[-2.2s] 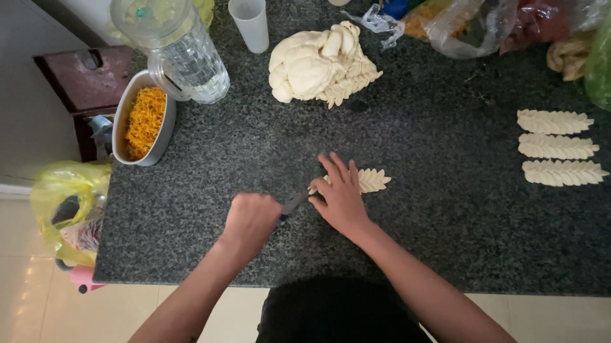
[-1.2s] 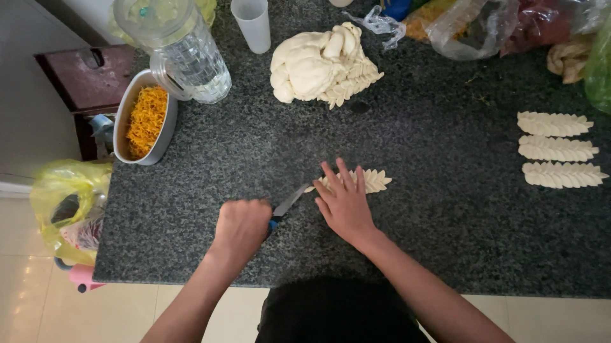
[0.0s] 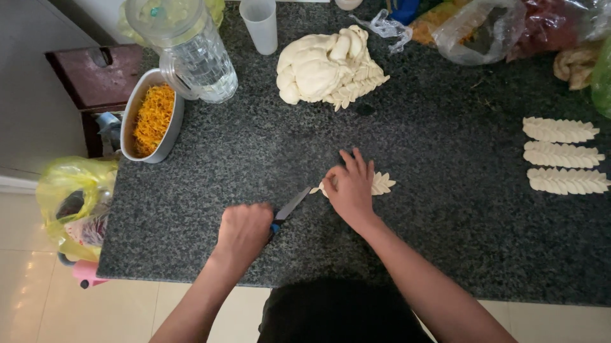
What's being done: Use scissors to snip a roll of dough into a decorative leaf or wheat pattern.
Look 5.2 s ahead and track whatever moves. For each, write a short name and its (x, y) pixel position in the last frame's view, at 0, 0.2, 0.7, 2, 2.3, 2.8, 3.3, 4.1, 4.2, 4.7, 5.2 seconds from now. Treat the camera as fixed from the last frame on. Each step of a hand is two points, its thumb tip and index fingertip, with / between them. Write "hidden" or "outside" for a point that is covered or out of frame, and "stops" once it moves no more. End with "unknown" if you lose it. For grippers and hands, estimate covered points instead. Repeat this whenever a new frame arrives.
blue-handled scissors: (279, 217) (279, 218) (279, 217) (271, 220) (275, 220) (291, 222) (284, 221) (256, 206) (254, 204) (255, 199) (255, 199)
left hand: (257, 218)/(261, 222) (257, 220)/(260, 220) (258, 219)/(261, 215) (251, 226)/(255, 218) (254, 226)/(258, 218) (270, 226)/(274, 221) (265, 231)/(265, 227) (245, 225)/(239, 200) (243, 222)/(240, 195) (241, 223)/(235, 200) (304, 206)/(293, 193)
right hand: (326, 180)/(329, 180) (327, 177)/(329, 176) (321, 202)/(320, 185) (318, 189)/(326, 191) (330, 190)/(338, 191) (330, 187)/(343, 176) (331, 185)/(344, 169) (324, 183)/(343, 160) (324, 184)/(343, 159) (316, 183)/(334, 155) (402, 177)/(417, 164)

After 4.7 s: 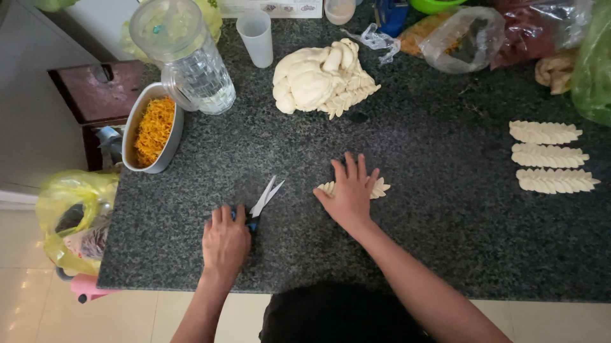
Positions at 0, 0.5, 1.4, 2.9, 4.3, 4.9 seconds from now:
leaf-patterned dough piece: (353, 190) (356, 190) (363, 178) (485, 191) (584, 212) (594, 211)
left hand: (245, 232)/(238, 208) (306, 212)/(295, 200) (341, 176)/(323, 175) (461, 195)/(437, 181) (551, 216)/(527, 191) (568, 214)/(545, 187)
right hand: (317, 190)/(334, 162) (400, 182)/(413, 169) (411, 200)/(426, 172) (500, 189)/(486, 187) (586, 213)/(580, 208) (584, 214)/(583, 207)

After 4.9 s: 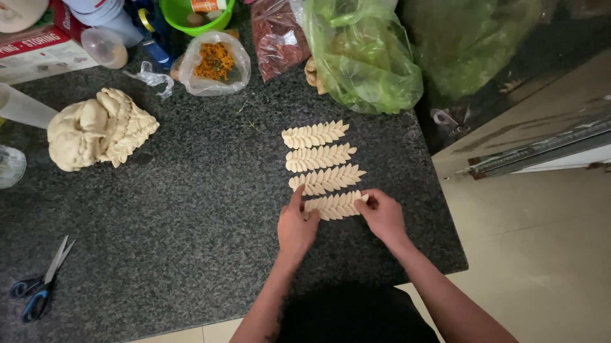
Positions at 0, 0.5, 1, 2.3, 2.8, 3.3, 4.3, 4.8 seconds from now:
leaf-patterned dough piece: (335, 206) (335, 208) (334, 207) (190, 214) stops
long dough roll: hidden hidden hidden hidden hidden hidden (148, 202) (163, 273)
left hand: (316, 213)/(303, 188) (306, 217)/(303, 200) (302, 225)/(300, 202) (208, 266)/(197, 248) (171, 284)/(158, 261) (143, 291)/(127, 269) (125, 211)/(113, 191) (107, 216)/(100, 194)
right hand: (354, 205)/(361, 196) (371, 199)/(368, 187) (366, 204)/(367, 199) (339, 229)/(358, 216) (263, 268)/(284, 241) (226, 194)/(221, 164) (157, 213)/(182, 207) (171, 281)/(178, 258)

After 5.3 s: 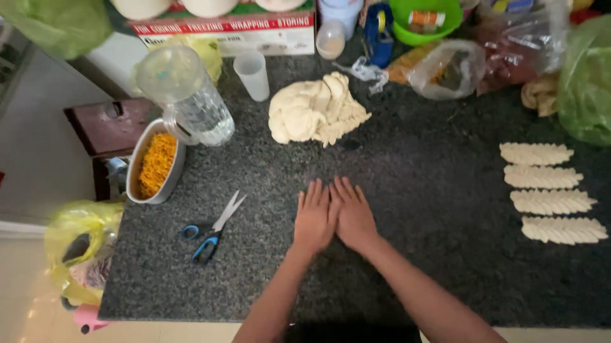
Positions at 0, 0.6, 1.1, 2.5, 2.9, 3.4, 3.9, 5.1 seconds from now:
long dough roll: (339, 217) (331, 169) hidden (335, 216) (335, 233) (330, 201) (329, 223) (307, 206)
left hand: (338, 201)/(328, 188) (335, 138)/(320, 110) (341, 206)/(326, 182) (329, 207)/(321, 178) (331, 250)/(329, 222) (325, 176)/(313, 151) (297, 242)/(293, 215) (272, 223)/(274, 210)
right hand: (333, 213)/(331, 187) (335, 135)/(351, 110) (341, 209)/(349, 180) (336, 204)/(337, 177) (339, 253)/(337, 222) (336, 178)/(341, 151) (365, 234)/(360, 208) (345, 207)/(339, 194)

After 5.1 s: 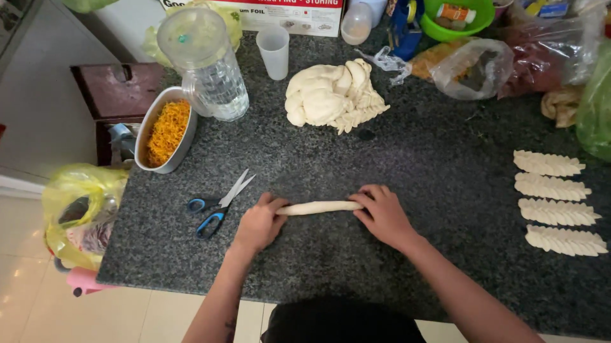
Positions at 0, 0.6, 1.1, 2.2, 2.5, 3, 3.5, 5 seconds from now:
blue-handled scissors: (224, 203) (229, 197) (220, 203) (270, 192) (297, 213) (328, 219) (333, 215) (337, 223)
left hand: (284, 219)/(287, 207) (253, 218)/(252, 206) (215, 228)/(203, 209) (262, 215)/(258, 187) (282, 229)/(288, 201) (314, 206)/(314, 207) (314, 210)/(314, 213) (317, 219)/(319, 225)
right hand: (355, 213)/(352, 200) (357, 208)/(352, 195) (369, 206)/(363, 193) (358, 208)/(359, 202) (358, 210)/(359, 201) (362, 208)/(360, 204) (359, 209)/(358, 205) (373, 206)/(374, 204)

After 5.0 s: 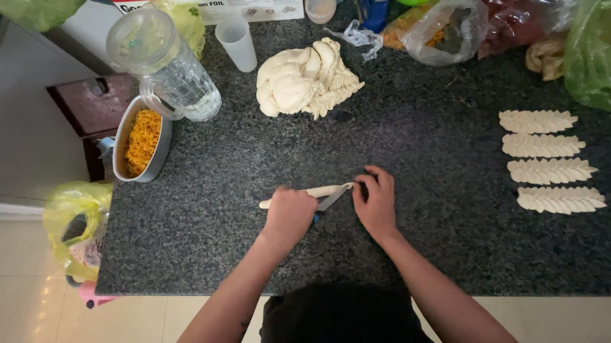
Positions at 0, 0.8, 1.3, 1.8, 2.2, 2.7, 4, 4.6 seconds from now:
blue-handled scissors: (321, 207) (304, 203) (313, 199) (322, 199) (314, 203) (299, 199) (308, 201) (318, 198)
left hand: (301, 205)/(304, 211) (289, 193)/(288, 195) (297, 193)/(294, 194) (302, 200)/(304, 206) (292, 204)/(295, 211) (276, 201)/(280, 208) (292, 192)/(290, 195) (298, 199)/(292, 206)
right hand: (357, 184)/(357, 183) (350, 186)/(344, 185) (348, 186)/(343, 185) (338, 194)/(338, 186) (348, 180)/(349, 177) (346, 188)/(339, 174) (345, 194)/(338, 189) (337, 195)/(336, 183)

